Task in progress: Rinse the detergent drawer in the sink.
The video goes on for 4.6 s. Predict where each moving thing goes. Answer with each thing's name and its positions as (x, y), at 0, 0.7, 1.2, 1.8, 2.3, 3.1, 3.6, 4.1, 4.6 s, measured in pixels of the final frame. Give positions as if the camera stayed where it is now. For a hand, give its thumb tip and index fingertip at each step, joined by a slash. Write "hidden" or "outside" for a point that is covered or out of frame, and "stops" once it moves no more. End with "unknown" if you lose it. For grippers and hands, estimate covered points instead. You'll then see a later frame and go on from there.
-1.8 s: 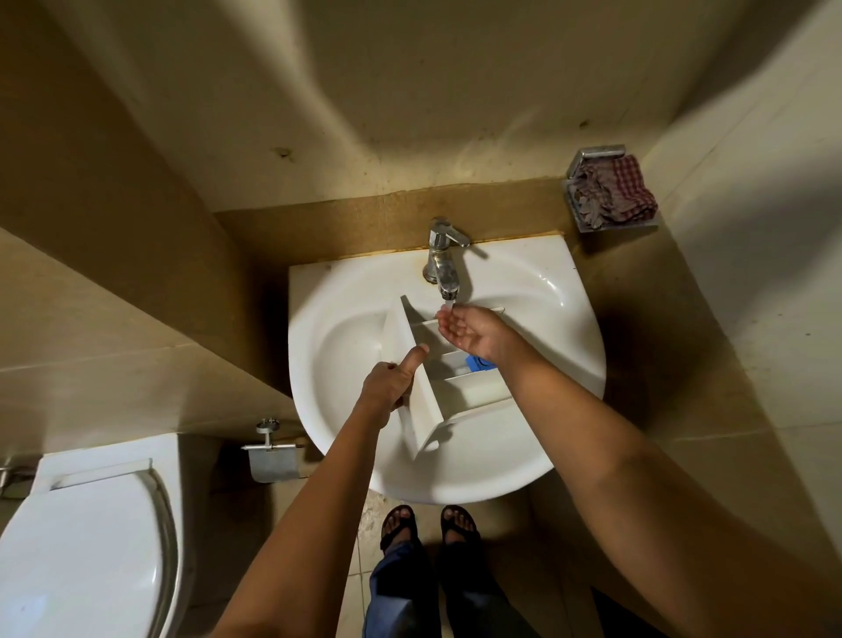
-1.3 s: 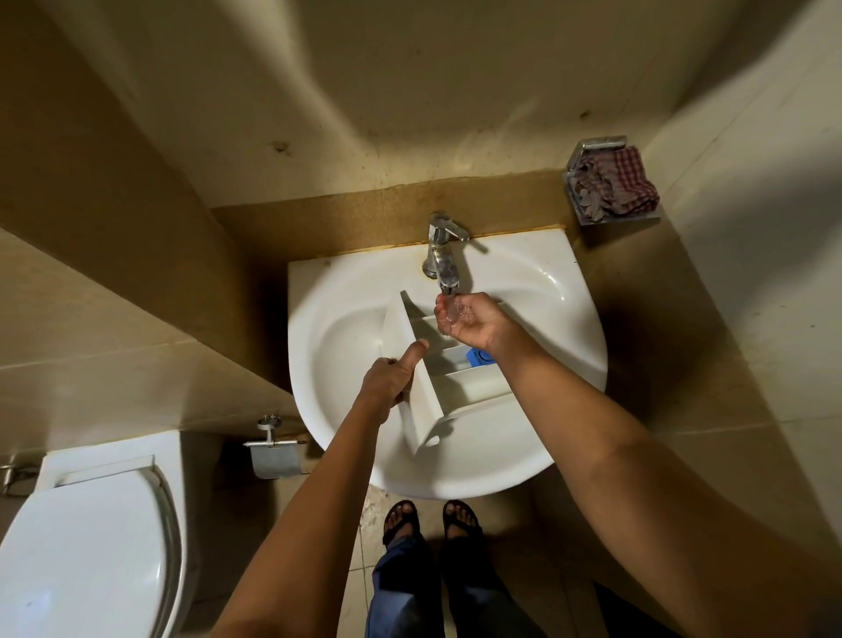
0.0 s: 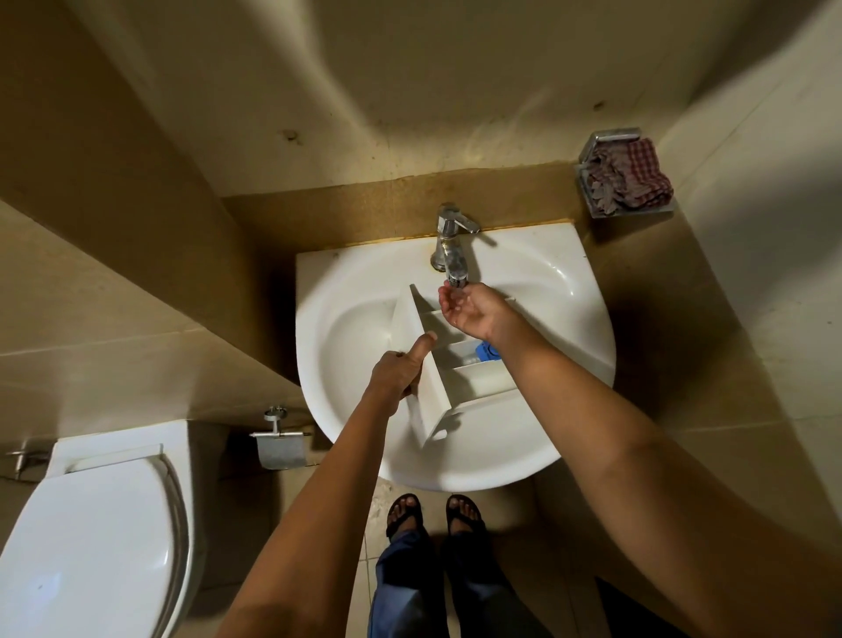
white plastic detergent drawer: (454, 358) (458, 354) (460, 357) (452, 356) (432, 359) stops
left hand: (435, 331)/(425, 363) (437, 333)/(425, 363) (434, 335)/(422, 362) (429, 334)/(410, 362) (423, 336)/(399, 366) (425, 329)/(389, 357) (416, 331)/(391, 360) (418, 328)/(385, 354) (426, 328)/(385, 353)
right hand: (453, 289)/(444, 288) (457, 385)/(462, 404) (487, 385)/(499, 408) (510, 366)/(526, 381) (451, 293)/(445, 295) (440, 356)/(430, 354) (455, 283)/(443, 283) (439, 316)/(435, 314) (462, 387)/(460, 402)

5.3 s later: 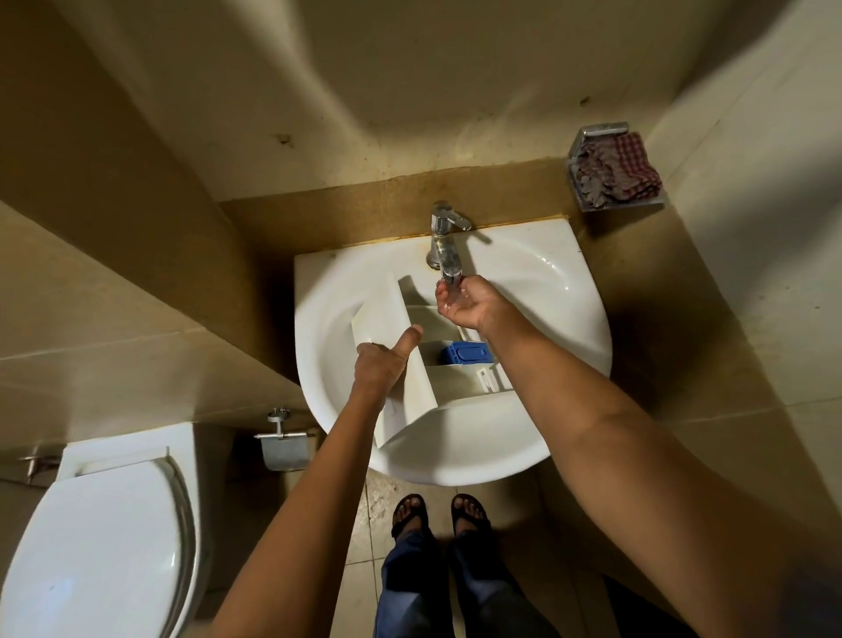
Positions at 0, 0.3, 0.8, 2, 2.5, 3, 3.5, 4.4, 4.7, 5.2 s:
white plastic detergent drawer: (429, 357) (428, 356) (429, 356) (426, 355) (423, 354) (416, 356) (421, 358) (412, 328) (419, 313) (447, 373)
left hand: (420, 323)/(383, 351) (419, 325)/(379, 350) (419, 324)/(384, 350) (420, 325)/(380, 348) (411, 322)/(381, 348) (411, 323)/(384, 350) (413, 323)/(381, 349) (319, 327)/(334, 350) (364, 357)/(346, 342) (384, 361)/(389, 369)
right hand: (448, 283)/(441, 279) (437, 307)/(433, 306) (468, 290)/(455, 294) (461, 388)/(456, 401) (451, 284)/(441, 284) (411, 325)/(399, 336) (440, 326)/(433, 334) (458, 313)/(450, 301) (483, 296)/(471, 283) (533, 378)/(512, 375)

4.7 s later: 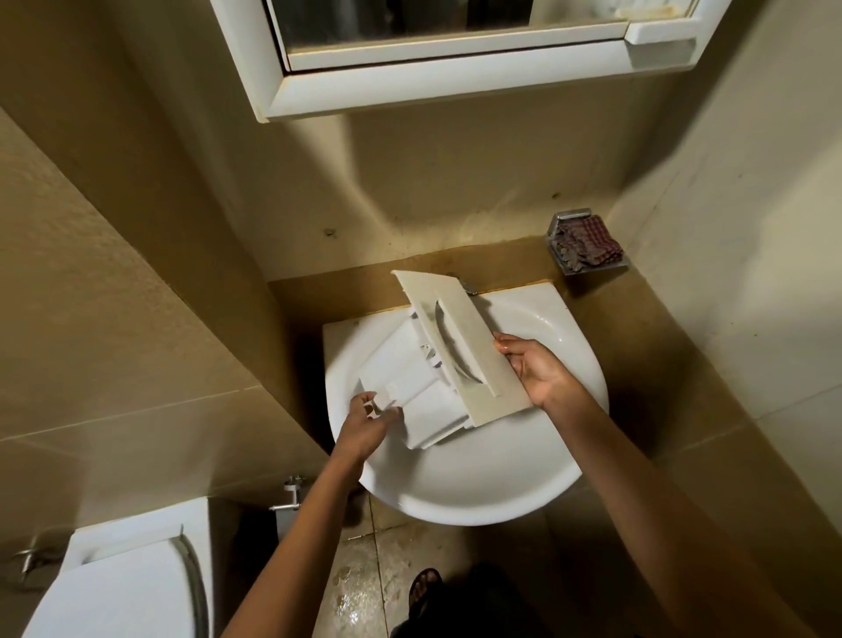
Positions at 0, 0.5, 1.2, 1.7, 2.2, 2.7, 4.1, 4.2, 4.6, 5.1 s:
white plastic detergent drawer: (441, 364) (468, 416) (487, 409) (477, 411) (464, 413) (463, 413) (477, 406) stops
left hand: (395, 406)/(376, 395) (412, 409)/(415, 418) (446, 389)/(429, 401) (435, 394)/(420, 405) (426, 398)/(416, 407) (408, 410)/(410, 405) (419, 424)/(412, 414) (420, 424)/(412, 415) (419, 426)/(411, 415) (414, 433)/(411, 415)
right hand: (494, 346)/(483, 335) (543, 415)/(526, 413) (555, 370)/(525, 384) (525, 393)/(524, 400) (463, 358)/(452, 351) (457, 345)/(452, 340) (420, 406)/(410, 397) (421, 404)/(413, 398) (417, 390)/(408, 370) (440, 384)/(462, 361)

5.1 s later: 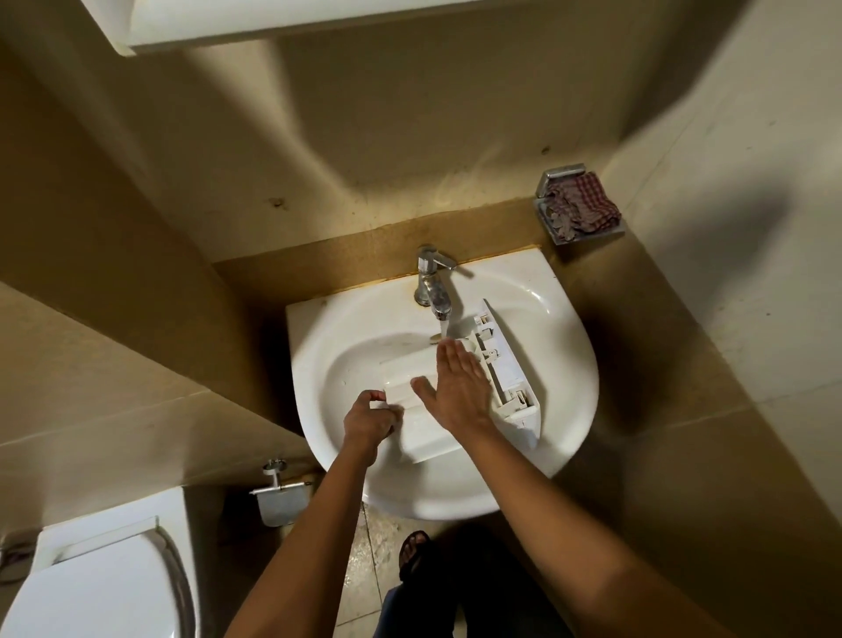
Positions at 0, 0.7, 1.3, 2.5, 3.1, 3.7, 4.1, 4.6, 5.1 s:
right hand: (419, 371)/(442, 341) (440, 323)/(437, 320) (414, 387)/(402, 396) (442, 344)/(428, 341) (440, 323)/(438, 315) (430, 392)/(451, 363) (410, 387)/(429, 355) (408, 381)/(408, 357) (441, 323)/(437, 314)

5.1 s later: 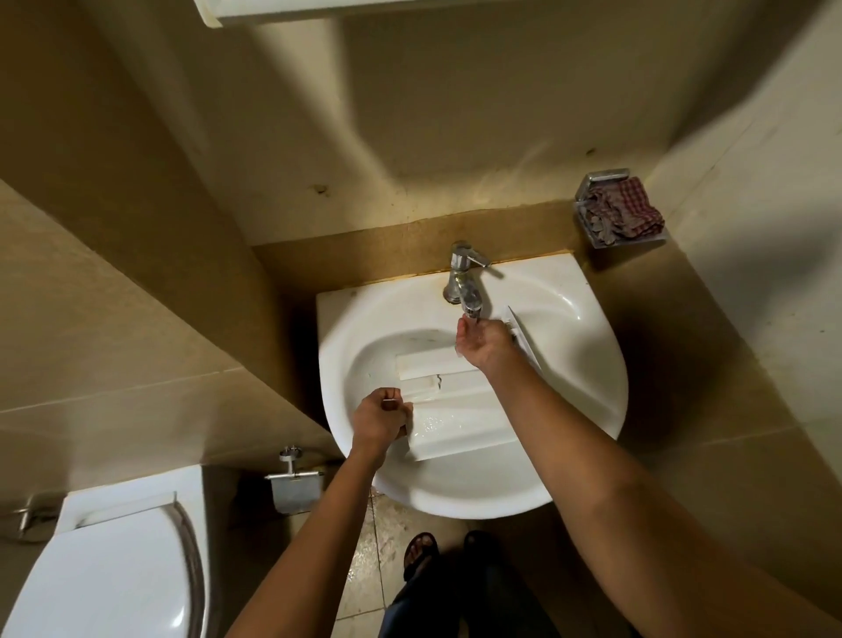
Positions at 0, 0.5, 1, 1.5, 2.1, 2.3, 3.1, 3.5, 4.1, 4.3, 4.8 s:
right hand: (470, 321)/(467, 312) (436, 353)/(426, 352) (408, 394)/(395, 367) (455, 336)/(444, 329) (466, 323)/(465, 315) (461, 335)/(463, 328) (434, 422)/(467, 398) (444, 415)/(445, 386) (468, 324)/(464, 316) (468, 323)/(461, 317) (435, 371)/(421, 371)

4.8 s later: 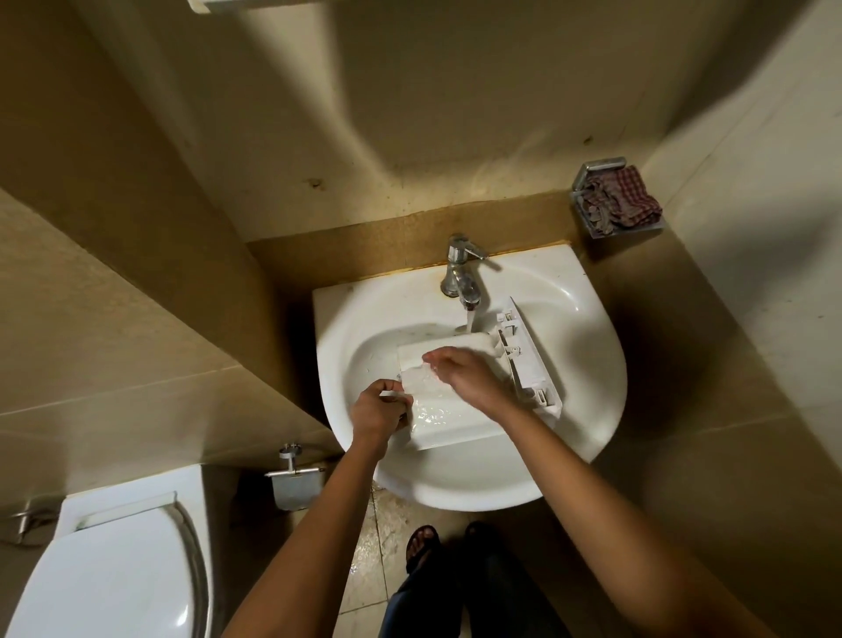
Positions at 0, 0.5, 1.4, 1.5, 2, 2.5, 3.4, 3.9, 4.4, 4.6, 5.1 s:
white plastic detergent drawer: (476, 380) (476, 383) (473, 396) (465, 397) (445, 393) (447, 392) (440, 392) (440, 392) (439, 390) (435, 386) (444, 387)
left hand: (401, 409)/(403, 394) (402, 406)/(403, 395) (429, 371)/(409, 384) (426, 364)/(401, 382) (424, 350)/(380, 348) (426, 377)/(381, 363) (426, 369)/(379, 365) (426, 366)/(381, 362) (443, 369)/(391, 369) (443, 376)/(391, 383) (448, 381)/(409, 406)
right hand: (435, 364)/(420, 365) (438, 393)/(459, 361) (549, 376)/(541, 382) (541, 387)/(535, 395) (506, 406)/(500, 396) (510, 401)/(504, 386) (460, 326)/(467, 334) (462, 326)/(478, 342) (466, 351)/(471, 341) (460, 348)/(459, 336) (467, 341)/(469, 337)

